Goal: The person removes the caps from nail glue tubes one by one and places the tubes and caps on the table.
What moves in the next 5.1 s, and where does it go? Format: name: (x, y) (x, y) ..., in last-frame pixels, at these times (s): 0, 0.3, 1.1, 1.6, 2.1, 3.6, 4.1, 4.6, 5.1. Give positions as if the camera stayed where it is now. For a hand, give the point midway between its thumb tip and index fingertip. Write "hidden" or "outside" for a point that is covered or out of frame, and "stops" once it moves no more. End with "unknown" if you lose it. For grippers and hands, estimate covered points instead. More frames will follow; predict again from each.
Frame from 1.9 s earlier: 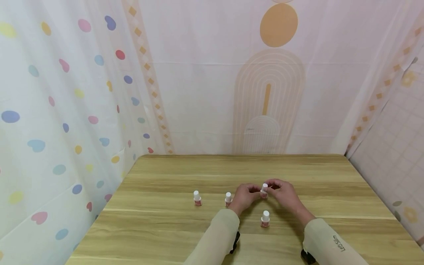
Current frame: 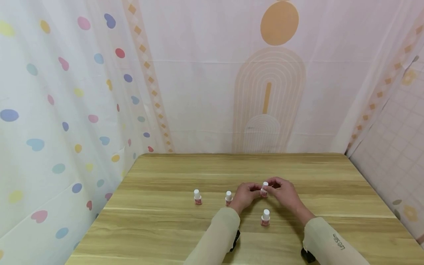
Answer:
white nail glue cap with brush: (265, 185) (265, 184) (265, 184) (266, 184) (266, 182) (273, 180) (275, 180) stops
right hand: (254, 184) (255, 183) (254, 183) (255, 182) (255, 181) (262, 178) (264, 178) (268, 177) (268, 179)

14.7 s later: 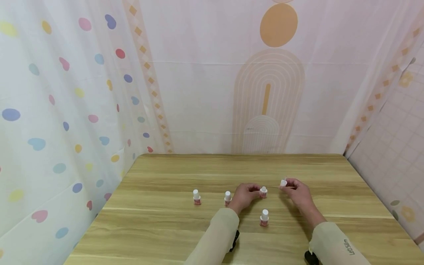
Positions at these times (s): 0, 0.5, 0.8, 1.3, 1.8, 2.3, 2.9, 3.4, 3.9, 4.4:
white nail glue cap with brush: (284, 183) (280, 188) (279, 190) (278, 192) stops
left hand: (252, 191) (252, 191) (253, 191) (253, 192) (252, 191) (252, 191) (253, 191) (251, 188) (247, 187) (248, 183)
right hand: (271, 184) (269, 188) (268, 191) (267, 194) (266, 195) (266, 195) (266, 195) (268, 193) (274, 196) (277, 197)

